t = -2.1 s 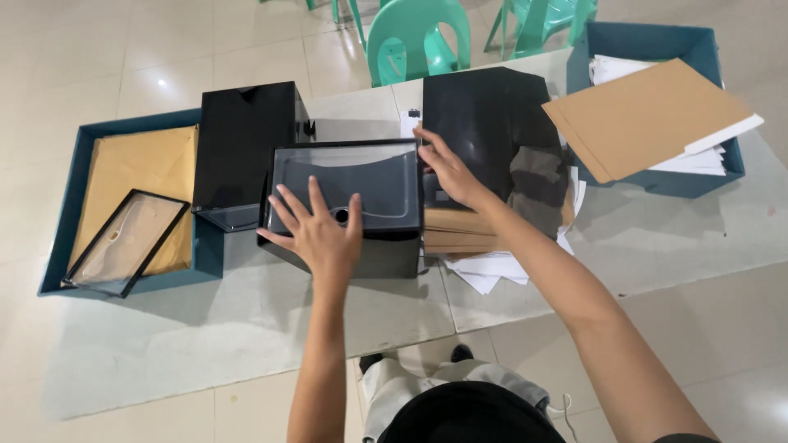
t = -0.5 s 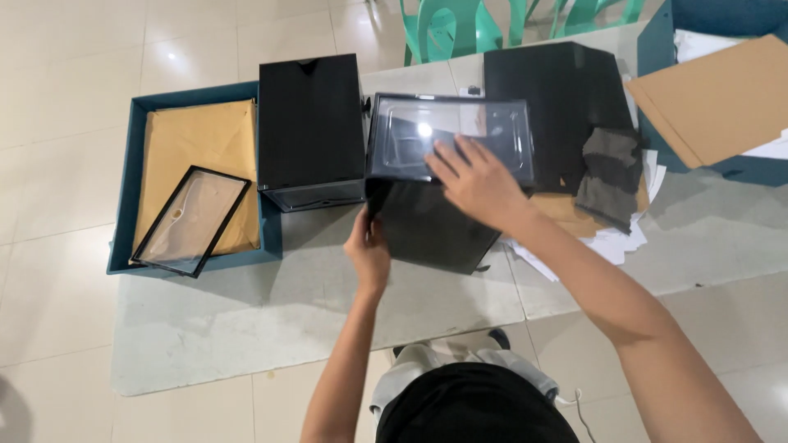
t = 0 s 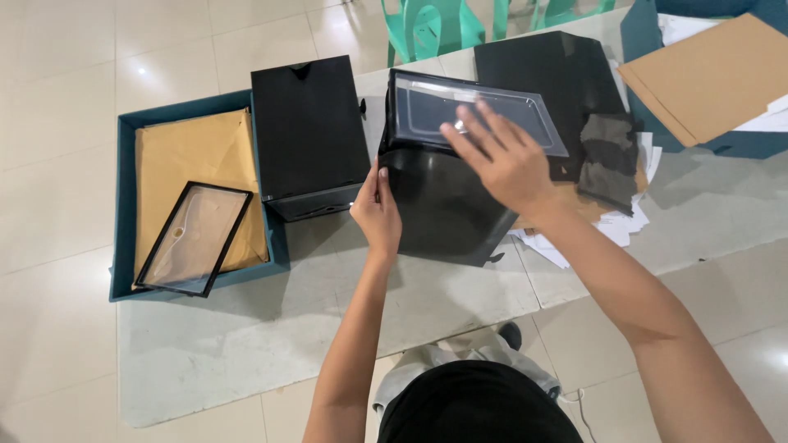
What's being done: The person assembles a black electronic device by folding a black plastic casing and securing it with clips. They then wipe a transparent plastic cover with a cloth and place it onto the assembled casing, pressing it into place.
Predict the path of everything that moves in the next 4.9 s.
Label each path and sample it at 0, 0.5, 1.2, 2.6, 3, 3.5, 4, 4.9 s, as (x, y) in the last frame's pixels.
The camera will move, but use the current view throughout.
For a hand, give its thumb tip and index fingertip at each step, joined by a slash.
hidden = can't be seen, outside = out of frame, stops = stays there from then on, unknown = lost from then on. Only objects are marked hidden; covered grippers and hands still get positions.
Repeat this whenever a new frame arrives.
clear plastic cover with black frame: (472, 116) (467, 112) (451, 113) (463, 112) (458, 115) (453, 114) (459, 115) (458, 124)
right hand: (472, 144)/(445, 123) (463, 145)/(430, 128) (437, 153)/(417, 128) (464, 153)/(425, 133) (458, 157)/(420, 132) (461, 151)/(416, 135) (454, 157)/(412, 141) (435, 172)/(409, 155)

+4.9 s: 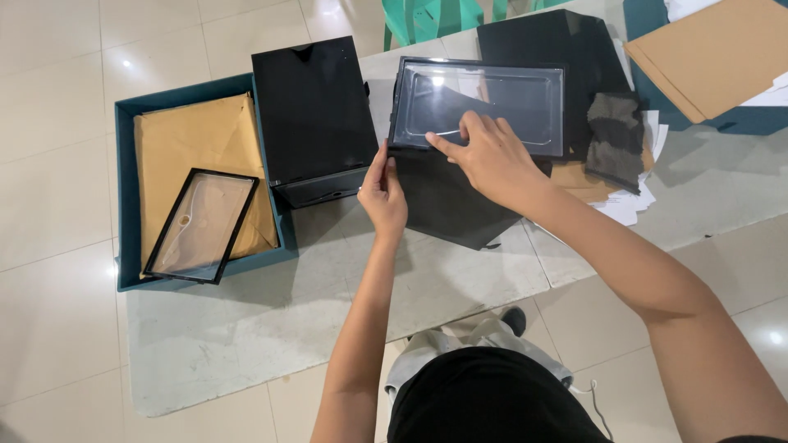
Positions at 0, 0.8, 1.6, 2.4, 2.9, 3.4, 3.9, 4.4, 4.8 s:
clear plastic cover with black frame: (479, 107) (462, 111) (467, 119) (460, 123) (466, 128) (468, 136) (472, 116) (471, 120) (471, 112)
folded black plastic casing: (457, 188) (446, 188) (440, 186) (441, 189) (442, 193) (441, 198) (450, 188) stops
left hand: (390, 159)/(386, 140) (370, 115)/(377, 97) (384, 97)/(395, 92) (381, 92)/(393, 95) (385, 94)/(394, 97) (384, 94)/(393, 98) (369, 172)/(373, 141) (382, 159)/(381, 133) (380, 161)/(381, 135)
right hand: (454, 157)/(428, 140) (443, 161)/(416, 145) (438, 162)/(417, 141) (450, 172)/(415, 151) (452, 175)/(415, 153) (449, 181)/(416, 160) (447, 169)/(423, 139) (452, 167)/(411, 152) (456, 161)/(412, 146)

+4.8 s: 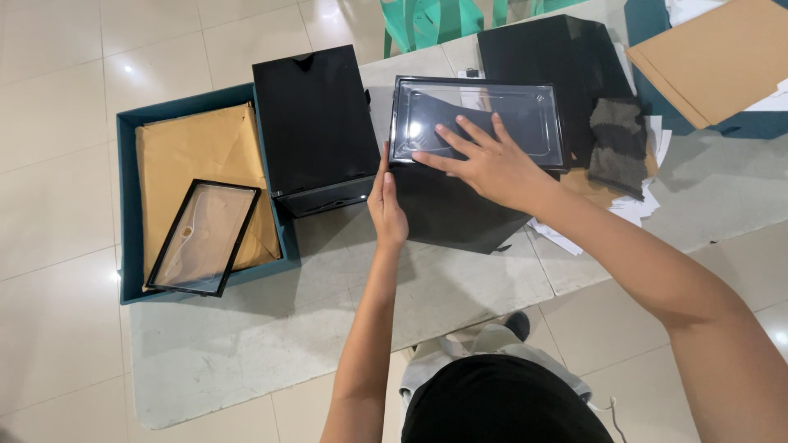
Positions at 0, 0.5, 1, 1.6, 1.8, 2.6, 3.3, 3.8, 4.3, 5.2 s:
clear plastic cover with black frame: (477, 123) (474, 127) (472, 125) (471, 124) (471, 124) (470, 126) (469, 128) (467, 129) (459, 120) (452, 134)
folded black plastic casing: (457, 197) (461, 201) (461, 201) (462, 199) (462, 199) (465, 203) (468, 208) (466, 200) (471, 193) (470, 208)
left hand: (385, 173)/(385, 146) (385, 172)/(385, 147) (387, 172)/(388, 145) (383, 168)/(386, 145) (381, 167)/(386, 146) (450, 196)/(372, 157) (466, 190)/(377, 162) (432, 184)/(403, 155) (474, 167)/(439, 135) (487, 187)/(429, 152)
right hand: (461, 172)/(417, 158) (442, 183)/(414, 167) (445, 180)/(417, 166) (445, 173)/(419, 146) (448, 179)/(422, 156) (459, 178)/(421, 158) (445, 183)/(419, 162) (468, 174)/(449, 153) (501, 219)/(541, 152) (499, 201)/(530, 149)

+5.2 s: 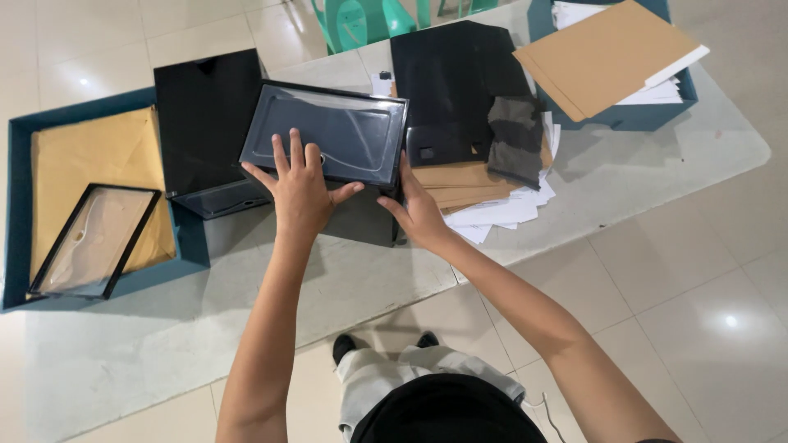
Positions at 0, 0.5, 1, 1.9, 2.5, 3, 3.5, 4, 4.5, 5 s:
clear plastic cover with black frame: (326, 134) (330, 125) (330, 126) (330, 130) (347, 88) (356, 99) (350, 95) (340, 96) (336, 107) (324, 95)
folded black plastic casing: (351, 207) (347, 193) (339, 189) (328, 189) (353, 167) (361, 183) (362, 185) (347, 184) (326, 182) (339, 176)
left hand: (365, 187)/(309, 152) (376, 191)/(333, 131) (370, 188)/(353, 125) (376, 185)/(359, 134) (320, 116)/(307, 87) (348, 140)/(340, 121) (378, 167)/(364, 116) (354, 171)/(354, 127) (390, 165)/(356, 141) (354, 167)/(339, 124)
right hand: (378, 200)/(406, 149) (386, 186)/(404, 160) (394, 182)/(399, 166) (417, 103)/(413, 89) (399, 166)/(406, 154) (382, 169)/(405, 147) (401, 174)/(406, 158) (382, 173)/(386, 160) (389, 182)/(389, 177) (362, 171)/(365, 161)

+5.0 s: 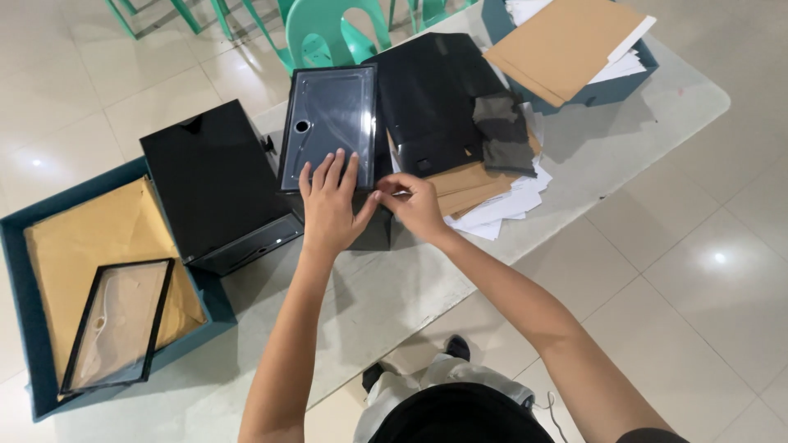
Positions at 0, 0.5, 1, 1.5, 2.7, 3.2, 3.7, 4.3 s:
clear plastic cover with black frame: (330, 129) (337, 124) (334, 128) (339, 134) (349, 137) stops
folded black plastic casing: (359, 203) (349, 203) (339, 205) (366, 200) (368, 207) stops
left hand: (375, 191)/(352, 154) (373, 195)/(380, 151) (387, 202)/(375, 163) (353, 212)/(353, 177) (346, 222)/(351, 186) stops
right hand: (378, 193)/(379, 183) (384, 190)/(387, 185) (390, 190)/(386, 181) (395, 177)/(385, 150) (393, 176)/(392, 156) (386, 164)/(391, 153) (368, 188)/(358, 173) (423, 131)/(412, 114)

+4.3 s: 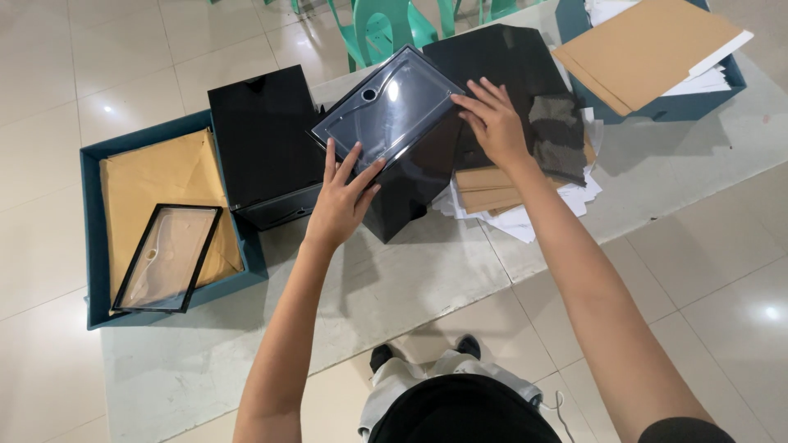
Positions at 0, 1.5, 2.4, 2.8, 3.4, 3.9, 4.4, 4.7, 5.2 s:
clear plastic cover with black frame: (388, 112) (389, 134) (382, 139) (408, 153) (407, 154) (415, 158) (428, 167) stops
folded black plastic casing: (400, 182) (387, 196) (410, 199) (433, 220) (431, 228) (432, 233) (425, 225) (417, 225) (409, 223)
left hand: (377, 188)/(383, 162) (428, 165)/(423, 139) (410, 169)/(400, 136) (373, 171)/(361, 156) (358, 157)/(346, 149) (361, 137)/(355, 137) (365, 113)/(364, 110) (363, 109)/(364, 109) (359, 103)/(362, 99)
right hand: (461, 115)/(453, 96) (441, 193)/(450, 155) (460, 125)/(451, 109) (462, 157)/(457, 151) (447, 134)/(447, 140) (442, 115)/(436, 89) (445, 100)/(439, 98) (444, 92)/(433, 83) (433, 92)/(430, 88)

